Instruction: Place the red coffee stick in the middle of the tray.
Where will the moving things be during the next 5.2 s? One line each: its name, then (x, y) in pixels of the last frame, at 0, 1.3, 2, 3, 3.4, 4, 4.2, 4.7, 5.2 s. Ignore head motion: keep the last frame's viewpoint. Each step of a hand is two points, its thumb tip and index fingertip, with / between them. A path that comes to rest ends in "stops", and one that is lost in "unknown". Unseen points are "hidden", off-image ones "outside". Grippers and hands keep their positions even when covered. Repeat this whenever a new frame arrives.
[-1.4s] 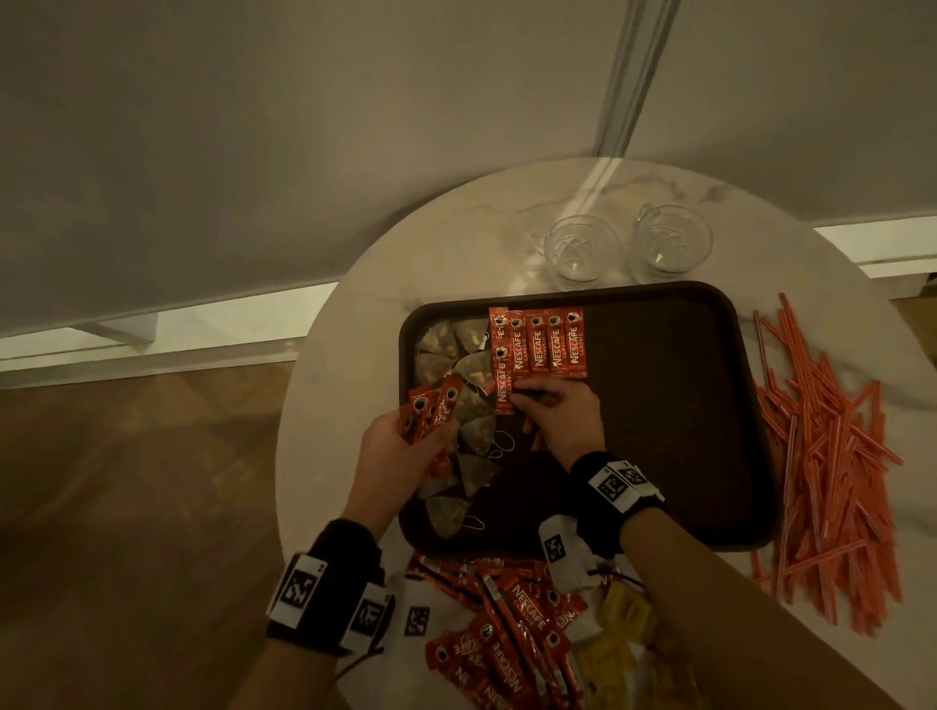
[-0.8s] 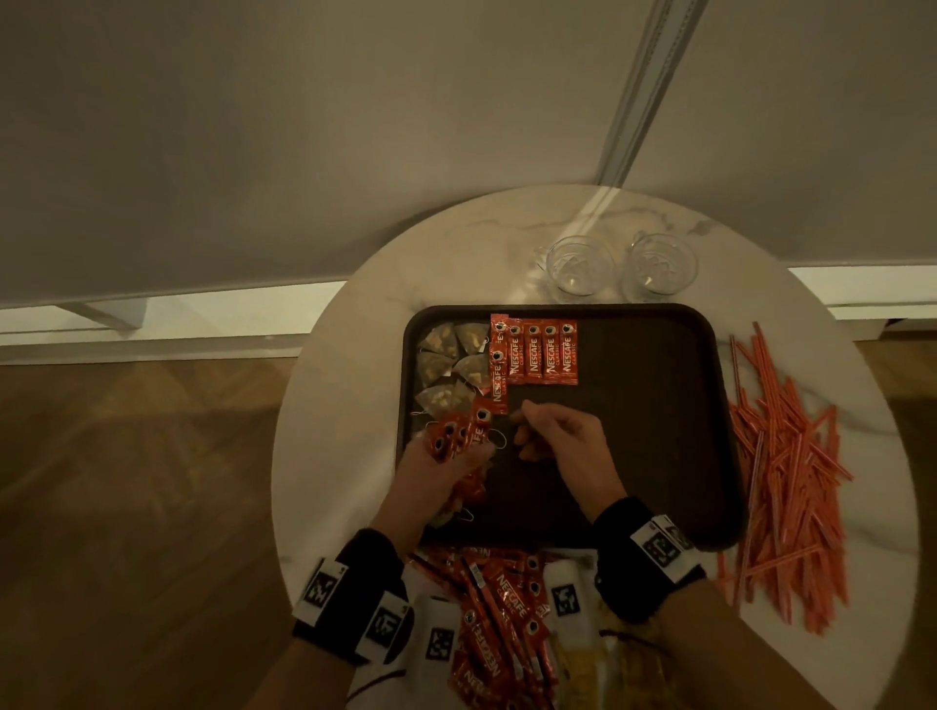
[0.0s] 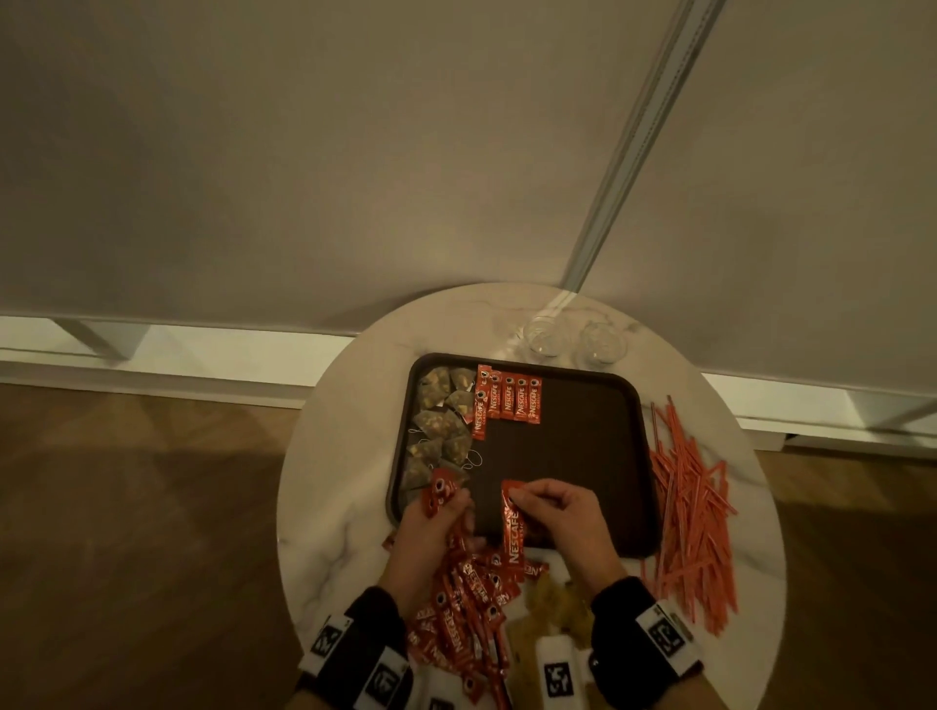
red coffee stick: (512, 524) (499, 461) (495, 418) stops
red coffee stick: hidden hidden hidden hidden (467, 565) (491, 584) (496, 587) (488, 576) (503, 498)
bunch of red coffee sticks: (442, 502) (487, 411) (504, 376) (448, 477) (445, 555) (464, 580) (466, 575) (466, 523) (493, 455)
left hand: (466, 493)/(473, 509) (500, 438)/(498, 426) (503, 388)/(501, 374) (458, 467)/(463, 468) (470, 556)/(485, 553) (498, 604)/(491, 595) (498, 590)/(490, 581) (488, 535)/(489, 537) (501, 467)/(499, 463)
right hand: (515, 494)/(510, 499) (503, 489)/(501, 484) (492, 438)/(502, 451) (494, 471)/(495, 472) (481, 556)/(475, 565) (501, 560)/(492, 568) (505, 558)/(497, 566) (490, 577)/(490, 580) (510, 521)/(513, 516)

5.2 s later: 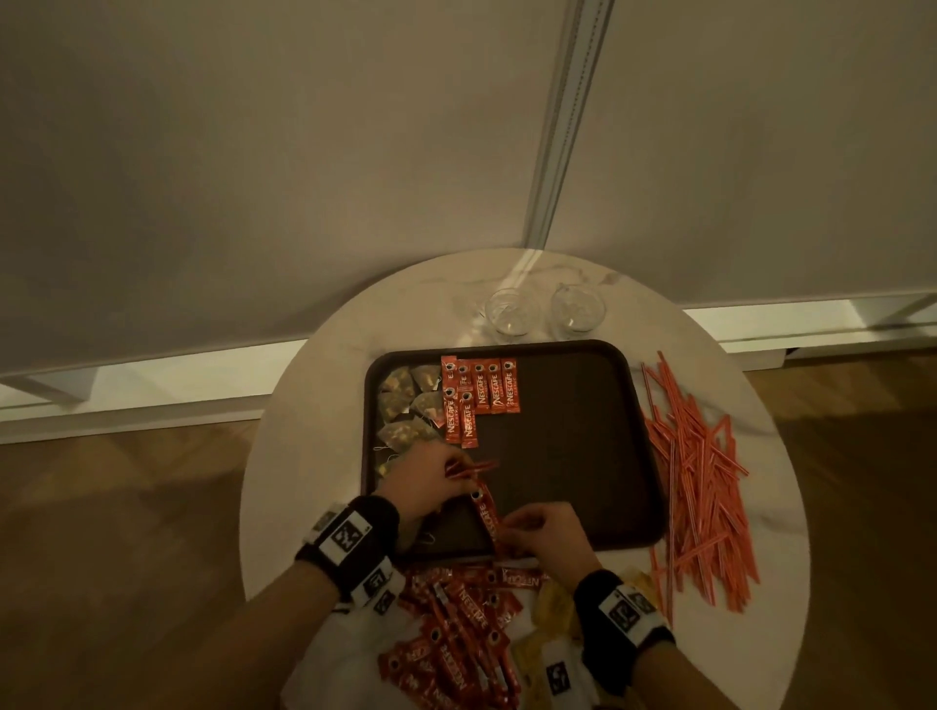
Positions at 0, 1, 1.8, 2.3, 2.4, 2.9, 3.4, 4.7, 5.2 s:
red coffee stick: (488, 514) (482, 414) stops
red coffee stick: hidden hidden hidden (482, 546) (491, 558) (509, 594) (497, 647) (534, 471) (499, 412)
red coffee stick: hidden hidden hidden hidden hidden (438, 627) (444, 575) (512, 501) (511, 500)
bunch of red coffee sticks: (468, 468) (482, 367) (433, 468) (461, 564) (460, 583) hidden hidden hidden hidden
left hand: (479, 481)/(476, 475) (487, 372)/(482, 358) (439, 452)/(456, 471) (490, 554)/(511, 579) (501, 581)/(516, 591) (479, 627)/(487, 643) (481, 574)/(491, 585) (521, 494)/(515, 502) (526, 495)/(509, 507)
right hand: (499, 538)/(502, 532) (486, 424)/(491, 430) (497, 427)/(496, 438) (489, 526)/(485, 542) (495, 524)/(489, 539) (513, 547)/(508, 563) (490, 590)/(488, 598) (538, 493)/(540, 493) (503, 424)/(506, 424)

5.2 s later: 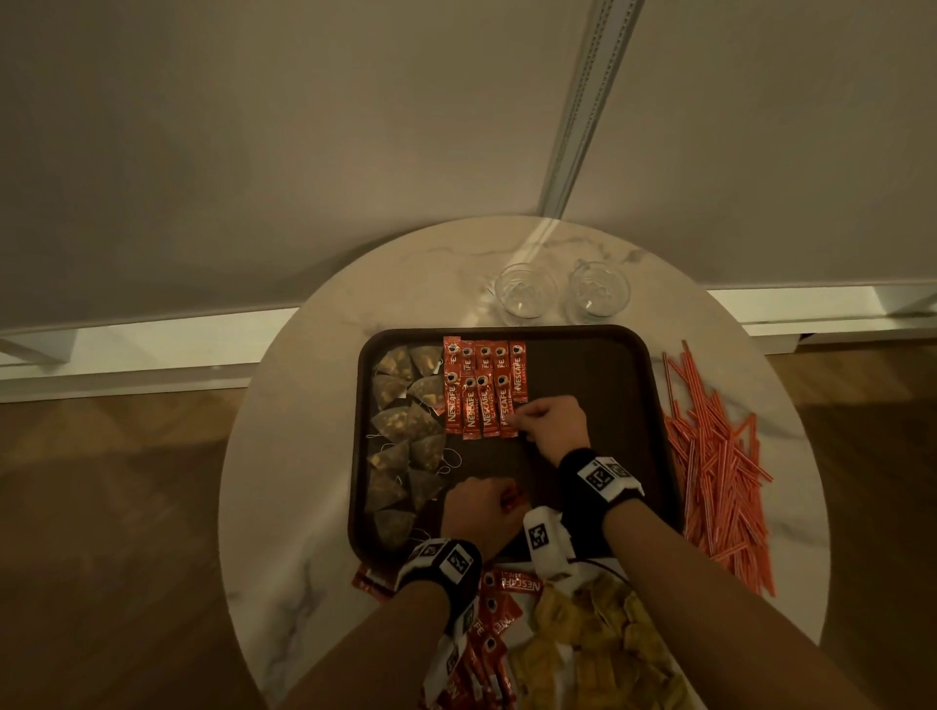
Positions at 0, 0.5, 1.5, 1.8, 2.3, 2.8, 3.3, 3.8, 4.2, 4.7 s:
red coffee stick: (514, 501) (512, 494) (514, 543) (513, 584) (548, 582) (540, 575) (534, 519) (544, 449) (526, 406) (523, 405)
left hand: (531, 497)/(512, 508) (529, 493)/(508, 510) (539, 555)/(526, 558) (534, 588)/(529, 579) (537, 633)/(518, 573) (546, 590)/(556, 581) (541, 533)/(540, 528) (528, 540)/(535, 482) stops
right hand: (509, 417)/(512, 418) (505, 414)/(512, 422) (524, 533)/(517, 539) (525, 558)/(522, 573) (579, 536)/(584, 566) (544, 545)/(537, 549) (549, 514)/(537, 513) (546, 444)/(549, 441) (527, 404)/(532, 394) (525, 398)/(533, 395)

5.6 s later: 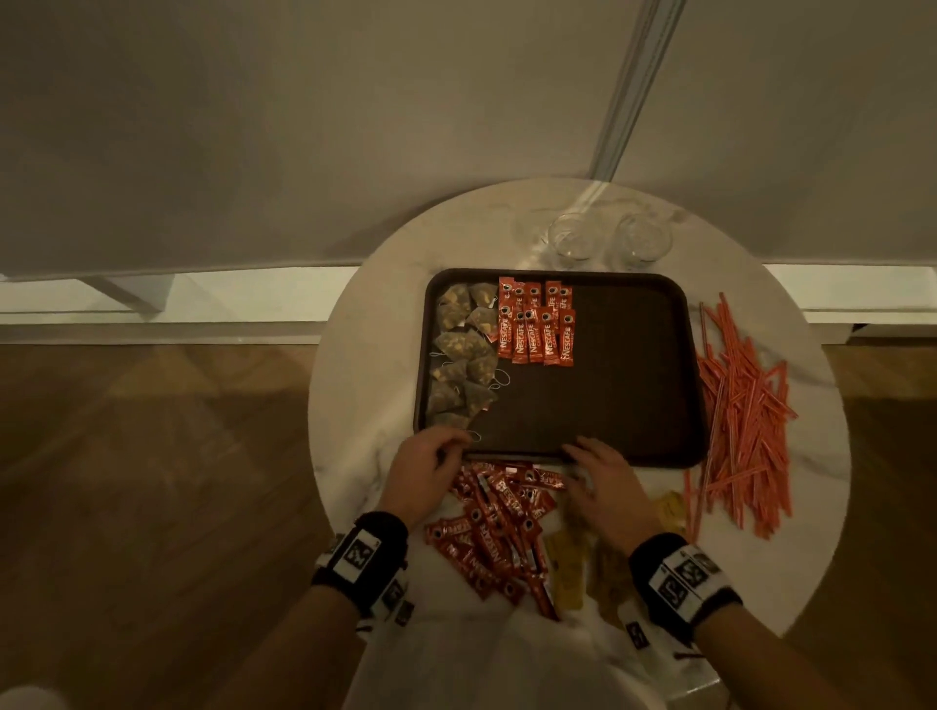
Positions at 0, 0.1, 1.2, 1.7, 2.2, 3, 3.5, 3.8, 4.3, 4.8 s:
red coffee stick: hidden (447, 483) (423, 516) (463, 519) (482, 497) (516, 468) (523, 390) (516, 365) (506, 361) (507, 361)
left hand: (457, 444)/(472, 439) (427, 463)/(440, 459) (409, 525)/(398, 523) (442, 517)/(458, 525) (480, 518)/(484, 517) (522, 424)/(527, 426) (517, 362)/(517, 359) (518, 337)/(516, 334) (510, 328)/(510, 322) (516, 323)/(511, 315)
right hand: (566, 473)/(567, 440) (561, 487)/(569, 443) (560, 492)/(565, 447) (477, 517)/(465, 504) (493, 482)/(495, 494) (512, 444)/(525, 445) (526, 409)/(530, 407) (520, 385)/(525, 388) (511, 378)/(519, 383) (512, 373)/(522, 382)

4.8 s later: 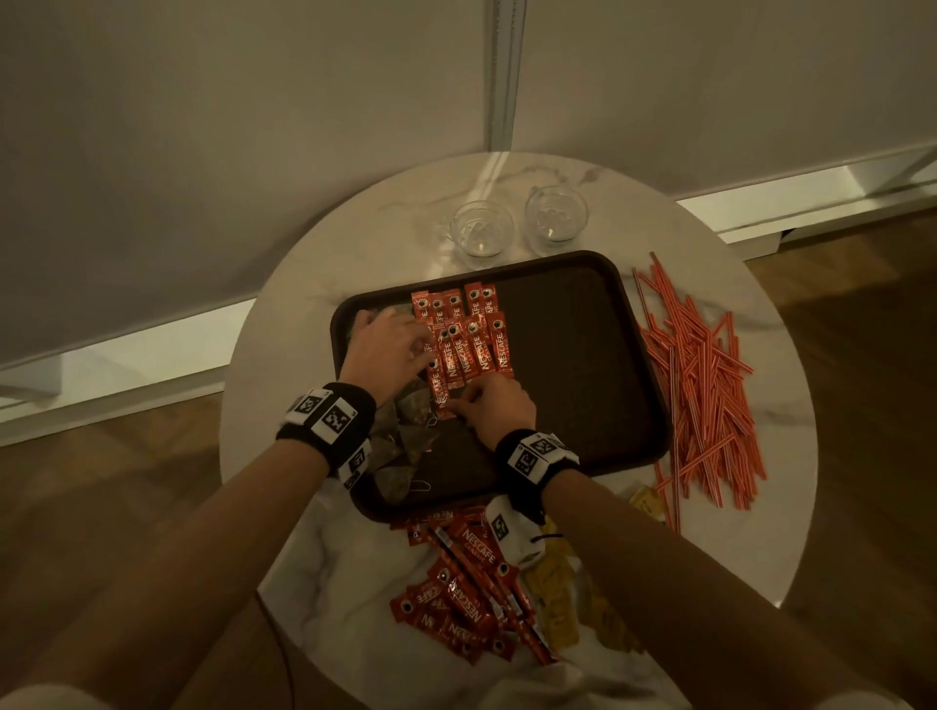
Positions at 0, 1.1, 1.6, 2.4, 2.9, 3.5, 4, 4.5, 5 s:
red coffee stick: hidden (464, 566) (451, 555) (459, 525) (472, 490) (478, 408) (456, 389) stops
left hand: (438, 346)/(431, 336) (432, 561)/(447, 531) (438, 568)/(437, 545) (469, 567)/(467, 561) (481, 522)/(480, 528) (489, 505)/(490, 462) (482, 505)/(490, 474) (480, 504)/(490, 472) (435, 532)/(445, 524)
right hand: (449, 401)/(462, 407) (477, 599)/(481, 576) (456, 572)/(453, 558) (465, 503)/(458, 515) (480, 508)/(477, 508) (485, 411)/(486, 414) (462, 390)/(465, 395) (471, 409)/(477, 415) (511, 514)/(499, 469)

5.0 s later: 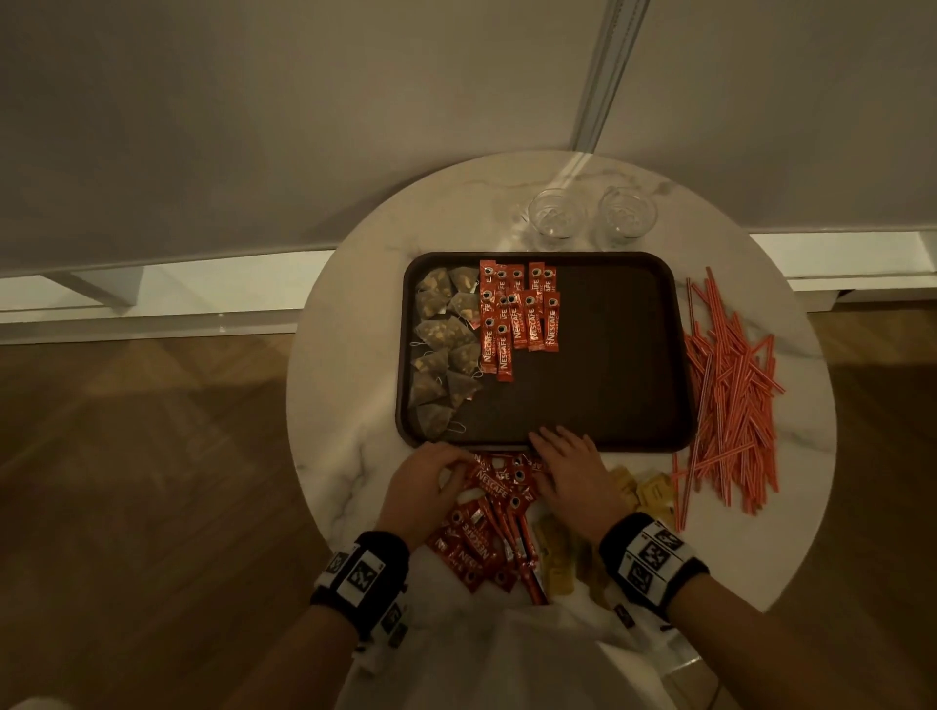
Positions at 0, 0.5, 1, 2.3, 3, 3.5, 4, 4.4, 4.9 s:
red coffee stick: hidden (460, 507) (469, 498) (535, 389) (519, 350) (518, 350) (516, 358) stops
left hand: (465, 463)/(475, 460) (460, 514)/(444, 512) (459, 494)/(452, 490) (515, 456)/(518, 415) (508, 456)/(515, 424) (496, 447)/(506, 422) (434, 512)/(425, 526) (432, 558)/(418, 560) (431, 527)/(431, 524)
right hand: (535, 465)/(530, 426) (535, 475)/(530, 432) (474, 505)/(472, 512) (539, 407)/(542, 402) (523, 362)/(527, 368) (527, 371)/(532, 376) (522, 514)/(523, 524) (490, 536)/(488, 541) (451, 540)/(452, 535)

